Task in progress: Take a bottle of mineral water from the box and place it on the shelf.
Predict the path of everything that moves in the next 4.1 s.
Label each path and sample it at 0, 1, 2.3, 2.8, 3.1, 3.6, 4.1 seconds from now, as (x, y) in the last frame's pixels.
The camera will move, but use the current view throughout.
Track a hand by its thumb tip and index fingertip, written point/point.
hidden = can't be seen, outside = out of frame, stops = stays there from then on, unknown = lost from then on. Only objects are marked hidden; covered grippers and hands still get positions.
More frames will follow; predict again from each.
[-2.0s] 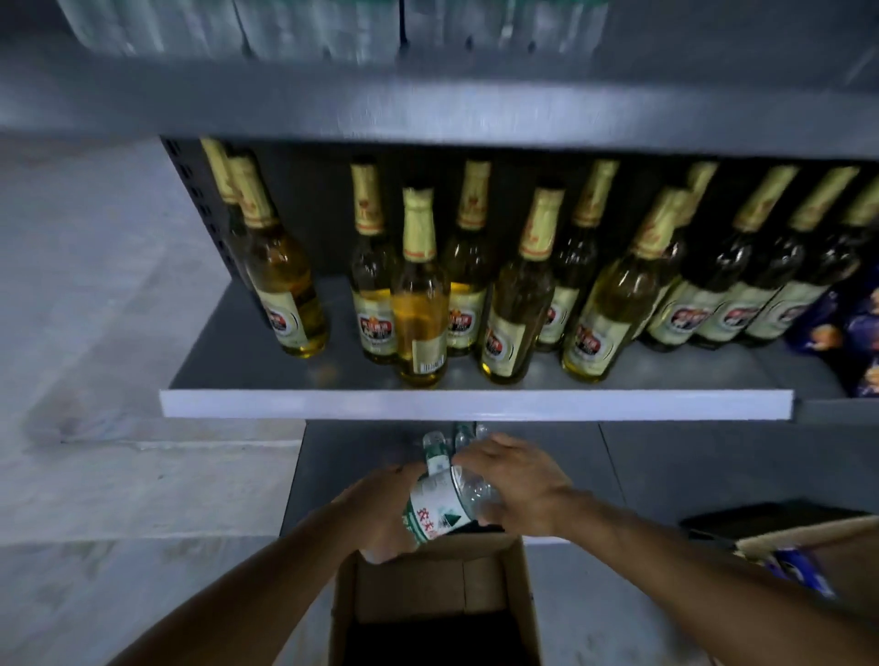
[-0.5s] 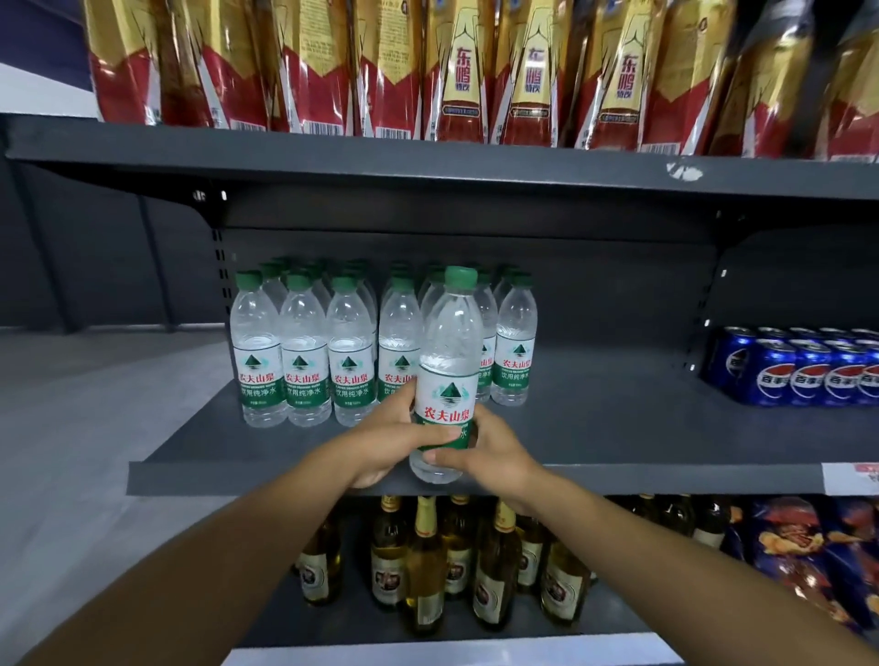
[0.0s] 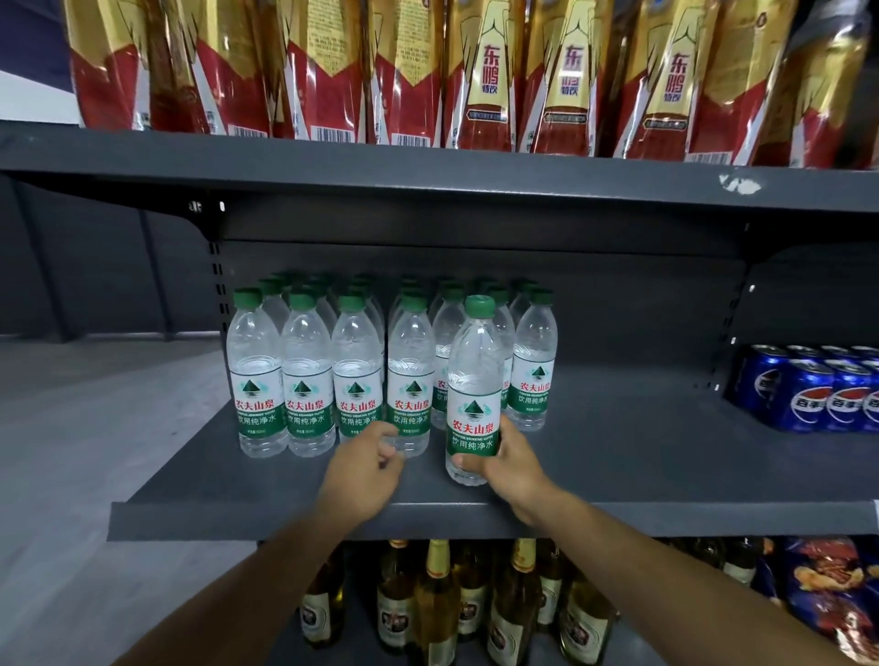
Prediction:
green-capped water bottle: (475, 391) (457, 378) stops
left hand: (398, 450)/(398, 427) (403, 458)/(388, 451) (398, 461)/(384, 467) (395, 460)/(384, 467) (394, 460)/(384, 466) (390, 460)/(384, 470) (378, 460)/(380, 469)
right hand: (449, 463)/(470, 418) (441, 441)/(462, 410) (444, 434)/(464, 398) (444, 436)/(462, 400) (442, 436)/(462, 401) (451, 452)/(481, 415) (469, 464)/(473, 443)

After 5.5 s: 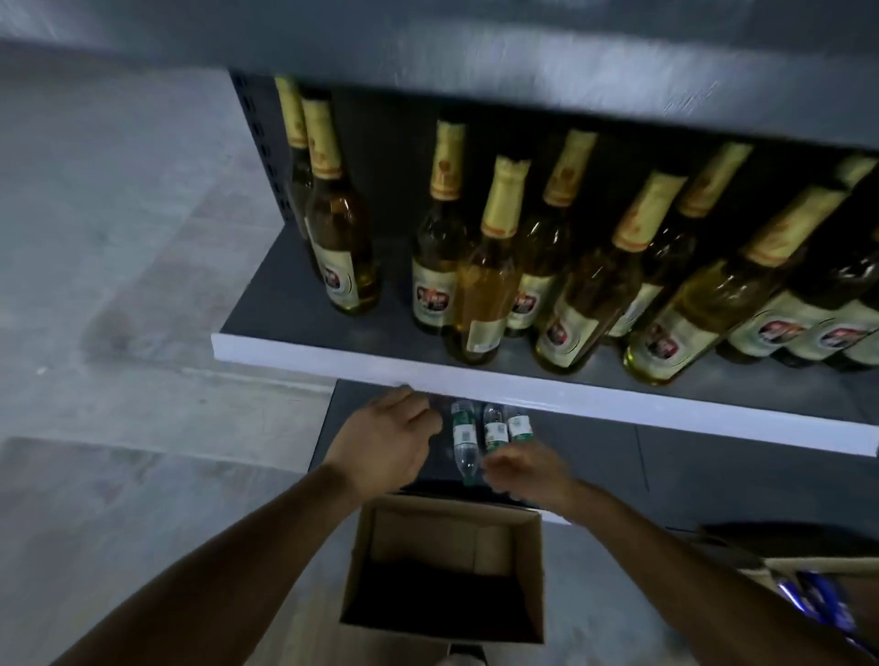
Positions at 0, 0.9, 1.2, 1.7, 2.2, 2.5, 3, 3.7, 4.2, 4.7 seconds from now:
green-capped water bottle: (466, 439) (466, 439) (465, 442) (466, 440) (468, 433) (468, 439) (460, 480) (681, 384) hidden outside
left hand: (416, 448)/(425, 442) (442, 458)/(469, 439) (457, 467)/(483, 452) (464, 468)/(485, 456) (468, 448)/(487, 431) (473, 449)/(478, 426) (473, 491)/(474, 454) outside/(874, 275) unknown
right hand: (487, 476)/(486, 482) (497, 470)/(492, 465) (494, 465)/(492, 464) (496, 465)/(495, 462) (506, 460)/(503, 457) (505, 457)/(501, 449) (495, 509)/(490, 454) (643, 555)/(555, 387) outside outside

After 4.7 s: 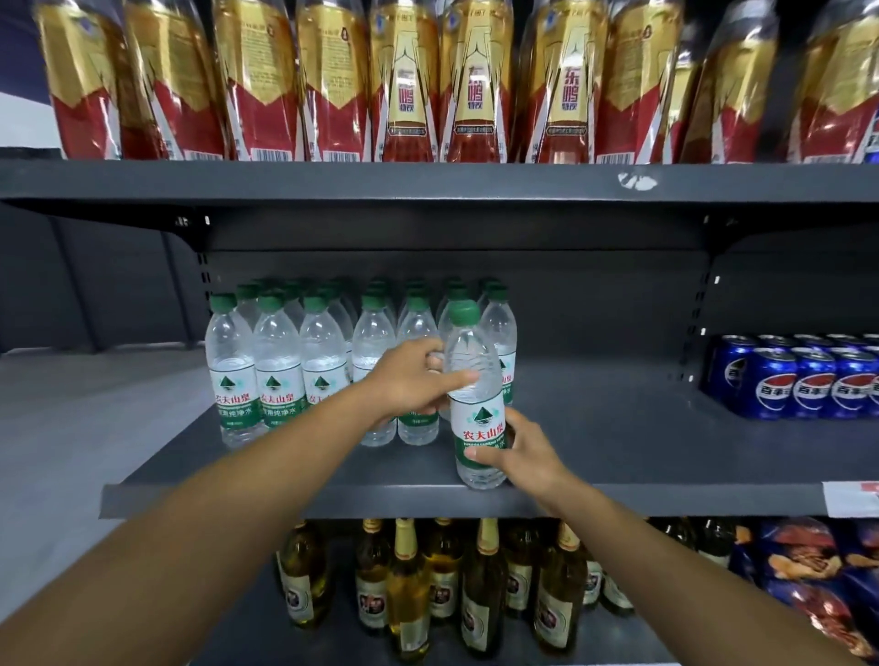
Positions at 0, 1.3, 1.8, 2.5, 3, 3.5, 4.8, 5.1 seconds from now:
green-capped water bottle: (475, 395) (464, 373) (463, 372) (462, 370) (463, 370) (461, 362) stops
left hand: (477, 373)/(462, 365) (454, 428)/(445, 434) (454, 428)/(443, 426) (441, 436)/(443, 427) (439, 438)/(439, 422) (437, 441)/(446, 428) outside outside
right hand: (462, 453)/(472, 410) (452, 428)/(466, 399) (444, 424)/(470, 398) (446, 421)/(470, 395) (446, 419)/(469, 395) (460, 434)/(482, 405) outside outside

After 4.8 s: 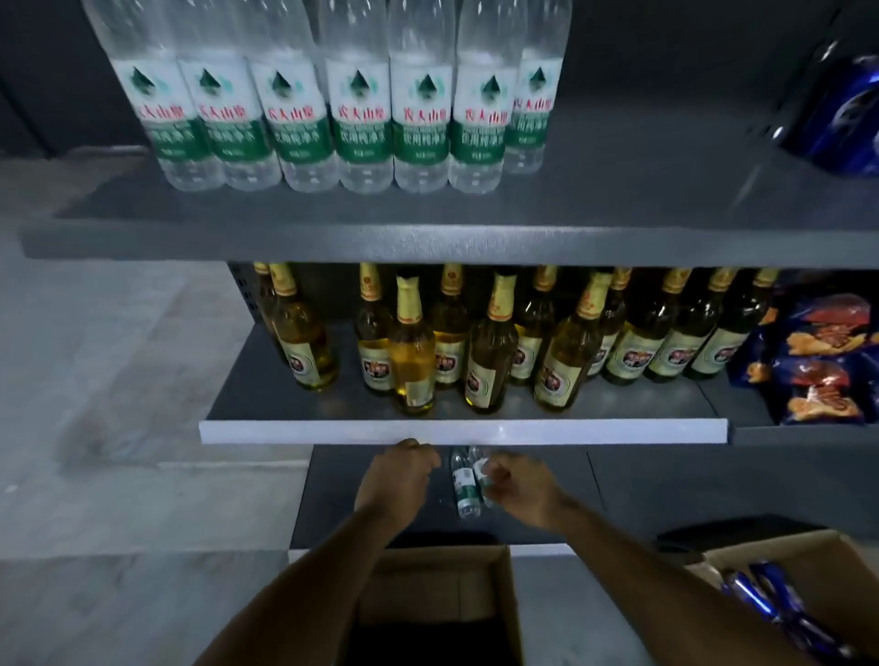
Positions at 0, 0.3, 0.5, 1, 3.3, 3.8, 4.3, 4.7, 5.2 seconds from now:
green-capped water bottle: (464, 482) (464, 482) (464, 482) (464, 482) (476, 394) (498, 88) (528, 49) (549, 92) (545, 91)
left hand: (423, 467)/(438, 455) (435, 492)/(440, 485) (450, 500)/(431, 484) (468, 498)/(459, 498) unknown
right hand: (484, 492)/(479, 482) (498, 515)/(490, 531) (488, 534)/(484, 525) (497, 514)/(494, 511) (420, 442)/(472, 404) (424, 135)/(493, 111) (494, 88)/(531, 29) (528, 129)/(549, 74) (524, 167)/(540, 102)

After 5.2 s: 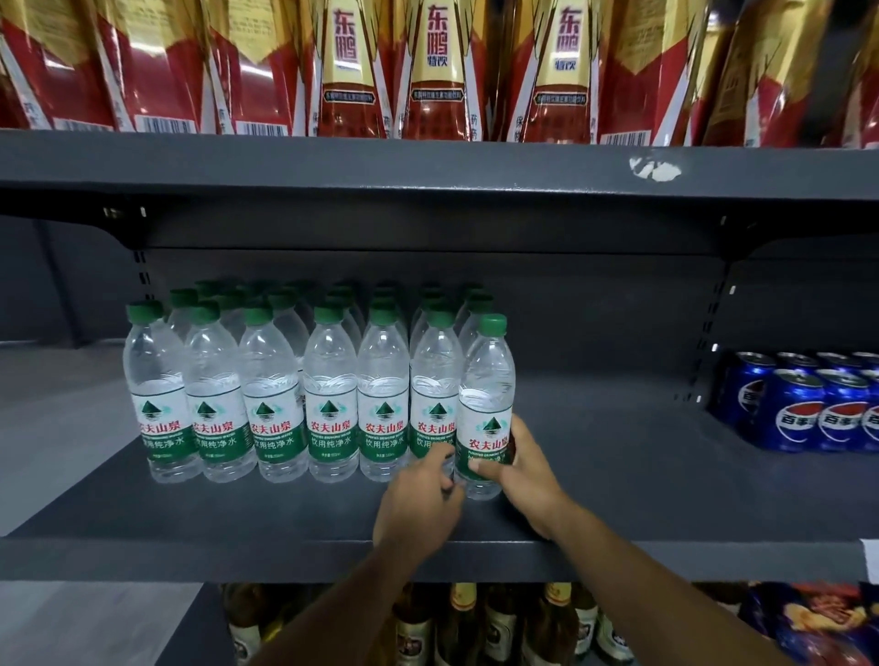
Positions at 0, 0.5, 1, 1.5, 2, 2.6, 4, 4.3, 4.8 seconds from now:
left hand: (461, 476)/(459, 444) (460, 484)/(458, 431) (465, 493)/(459, 430) (464, 494)/(460, 428) (463, 493)/(459, 428) (439, 491)/(449, 443) outside outside outside
right hand: (471, 469)/(482, 413) (476, 460)/(487, 411) (471, 452)/(495, 417) (467, 452)/(496, 419) (469, 451)/(495, 417) (474, 462)/(509, 432) outside outside outside

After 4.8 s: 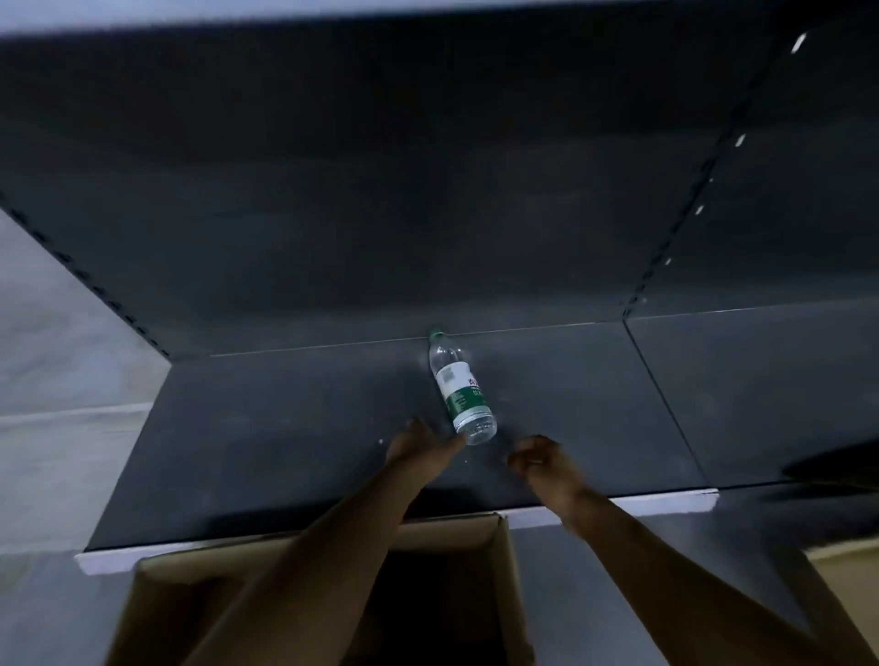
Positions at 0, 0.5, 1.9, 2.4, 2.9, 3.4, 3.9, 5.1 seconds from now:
left hand: (465, 429)/(425, 426) (488, 400)/(467, 415) unknown
right hand: (510, 466)/(514, 457) (498, 425)/(499, 435) unknown

